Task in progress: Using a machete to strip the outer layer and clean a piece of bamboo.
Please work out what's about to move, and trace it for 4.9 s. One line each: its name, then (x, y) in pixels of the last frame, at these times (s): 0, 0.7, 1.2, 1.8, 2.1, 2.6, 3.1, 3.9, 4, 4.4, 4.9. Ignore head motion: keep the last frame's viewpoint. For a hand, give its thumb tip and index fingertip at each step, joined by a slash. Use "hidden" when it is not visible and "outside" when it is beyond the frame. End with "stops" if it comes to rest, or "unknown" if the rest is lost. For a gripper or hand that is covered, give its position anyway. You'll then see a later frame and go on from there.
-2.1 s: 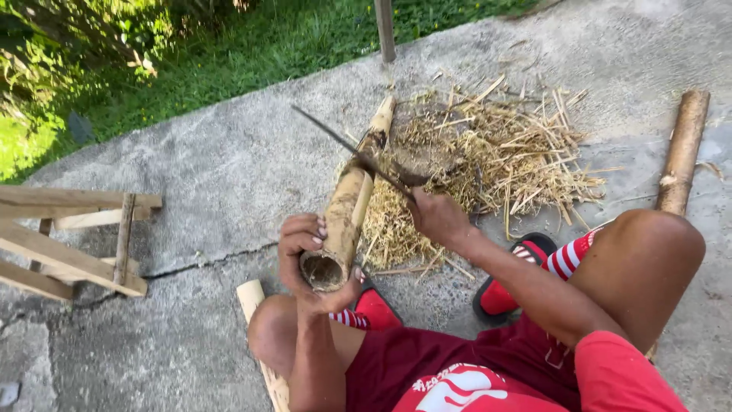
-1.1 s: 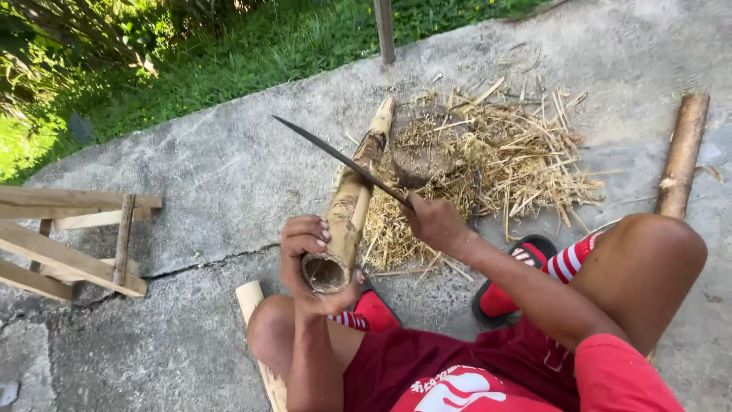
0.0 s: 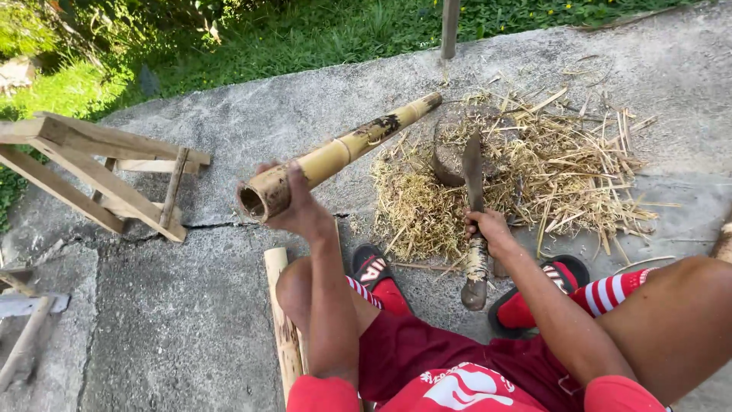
hollow bamboo tube with dark patches: (332, 156) (331, 140) (332, 137) (375, 162) (385, 166) (401, 168) (398, 167) (396, 155) stops
dark-bladed machete: (475, 204) (470, 209) (473, 214) (473, 191) (430, 164) (382, 178) (391, 172) (384, 177) (425, 160) (362, 182) (365, 183)
left hand: (294, 168)/(251, 168) (332, 150)/(275, 154) (351, 135)/(305, 136) (351, 207)/(313, 173) (377, 191)/(340, 177) (395, 210)/(354, 186) (380, 207)/(349, 189) (362, 201)/(335, 186) (360, 205)/(330, 188) (365, 209)/(327, 189) (367, 202)/(327, 185)
right hand: (468, 212)/(466, 213) (477, 213)/(463, 218) (481, 217)/(468, 225) (482, 205)/(469, 226) (457, 217)/(453, 237) (425, 228)/(433, 232) (432, 221)/(435, 231) (428, 218)/(436, 224) (441, 195)/(446, 217) (417, 222)/(426, 231) (419, 223)/(427, 231)

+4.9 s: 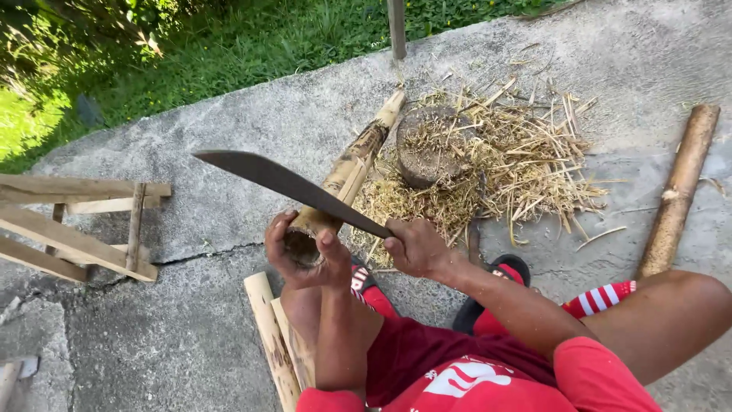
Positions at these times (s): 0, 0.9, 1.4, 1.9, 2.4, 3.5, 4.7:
dark-bladed machete: (326, 204) (342, 178) (343, 188) (335, 191) (342, 192) (336, 196) (382, 158)
right hand: (386, 238)/(397, 240) (392, 214)/(404, 235) (391, 220)/(400, 231) (392, 225)/(397, 241) (395, 228)/(403, 242) (399, 238)/(410, 250) (408, 196)/(417, 219)

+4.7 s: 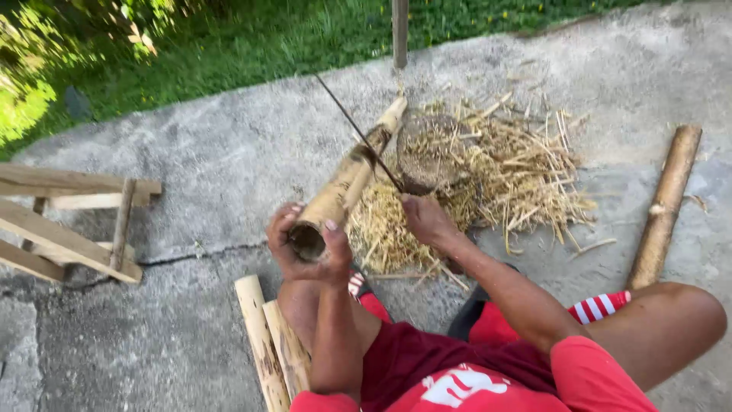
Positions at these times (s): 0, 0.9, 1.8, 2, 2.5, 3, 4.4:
dark-bladed machete: (380, 162) (356, 186) (336, 195) (349, 179) (349, 186) (366, 177) (339, 188)
left hand: (323, 224)/(291, 217) (330, 223)/(299, 212) (335, 225)/(300, 215) (330, 220)/(296, 209) (343, 220)/(311, 208) (339, 222)/(307, 211) (336, 225)/(298, 218)
right hand: (404, 201)/(411, 224) (398, 230)/(404, 239) (394, 233)/(397, 241) (395, 229)/(402, 236) (400, 231)/(409, 237) (402, 221)/(410, 227) (396, 232)/(405, 244)

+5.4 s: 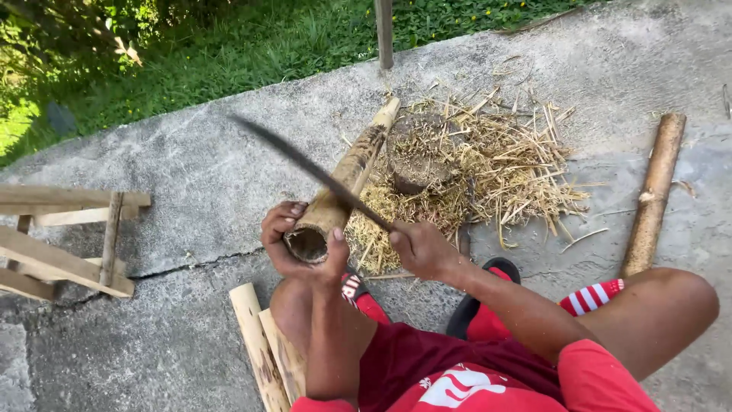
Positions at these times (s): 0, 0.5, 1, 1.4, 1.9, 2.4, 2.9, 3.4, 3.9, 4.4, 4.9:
dark-bladed machete: (339, 189) (342, 183) (365, 176) (367, 166) (359, 168) (362, 174) (355, 183) (347, 183) (342, 185) (348, 184) (341, 195)
left hand: (332, 228)/(291, 221) (329, 224)/(289, 217) (334, 222)/(293, 214) (327, 222)/(286, 215) (318, 223)/(277, 218) (329, 224)/(289, 212) (339, 230)/(303, 219) (337, 226)/(299, 217) (333, 222)/(294, 212) (338, 233)/(305, 219) (344, 232)/(310, 215)
right hand: (394, 231)/(405, 246) (397, 217)/(405, 235) (405, 223)/(414, 242) (401, 215)/(412, 235) (397, 214)/(409, 234) (398, 211)/(408, 228) (405, 219)/(414, 241) (399, 221)/(410, 240) (397, 229)/(408, 245) (405, 224)/(414, 239) (398, 233)/(405, 242)

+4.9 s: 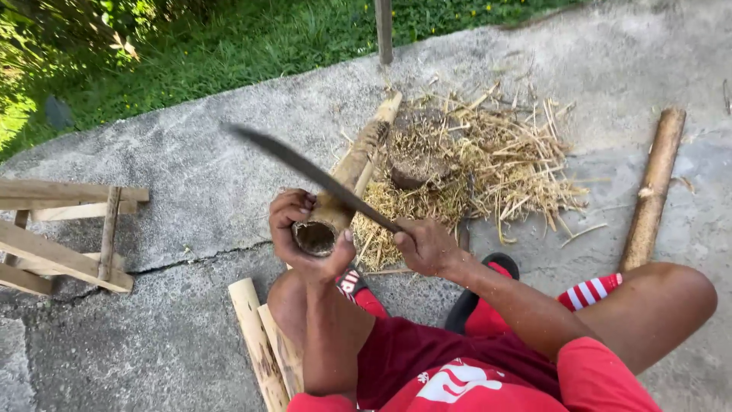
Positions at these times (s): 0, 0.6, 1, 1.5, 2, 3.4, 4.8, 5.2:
hollow bamboo tube with dark patches: (347, 179) (350, 177) (357, 176) (356, 176) (358, 175) (331, 143) (340, 180) (351, 186)
dark-bladed machete: (340, 192) (369, 169) (346, 195) (360, 182) (381, 164) (446, 202) (427, 204) (363, 184)
left hand: (343, 231)/(308, 214) (341, 226)/(307, 208) (351, 231)/(319, 214) (349, 228)/(320, 210) (353, 228)/(319, 208) (295, 191)/(234, 172) (340, 258)/(282, 215) (357, 256)/(299, 225)
right hand: (397, 230)/(405, 240) (407, 212)/(409, 224) (403, 233)/(409, 237) (406, 225)/(410, 236) (408, 210)/(416, 225) outside (422, 229)/(428, 228) (396, 235)/(388, 240)

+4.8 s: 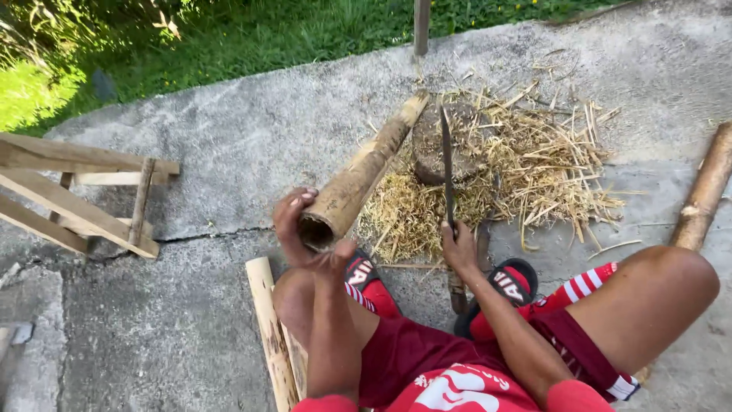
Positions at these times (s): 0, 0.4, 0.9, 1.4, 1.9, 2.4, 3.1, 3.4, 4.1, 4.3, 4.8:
hollow bamboo tube with dark patches: (360, 173) (371, 179) (373, 181) (371, 174) (366, 181) (367, 177) (366, 175) (366, 176) (364, 174) stops
dark-bladed machete: (450, 200) (383, 178) (380, 160) (345, 195) (346, 197) (356, 188) (350, 188) (360, 180) (392, 156) (353, 189) (350, 190)
left hand: (355, 251)/(301, 204) (372, 250)/(317, 214) (361, 226)/(325, 220) (345, 220)/(311, 216) (338, 223)/(306, 219) (344, 223)/(310, 216) (338, 221)/(306, 213) (336, 218)/(305, 213) (332, 216)/(301, 212) stops
right hand: (443, 225)/(449, 224) (414, 230)/(406, 235) (416, 209)/(423, 225) (398, 239)/(406, 238) (402, 236)/(413, 235) (403, 233)/(411, 236) (406, 226)/(414, 225) (411, 211)/(417, 226) (416, 198)/(422, 218) (410, 225)/(415, 235) (404, 228)/(410, 229)

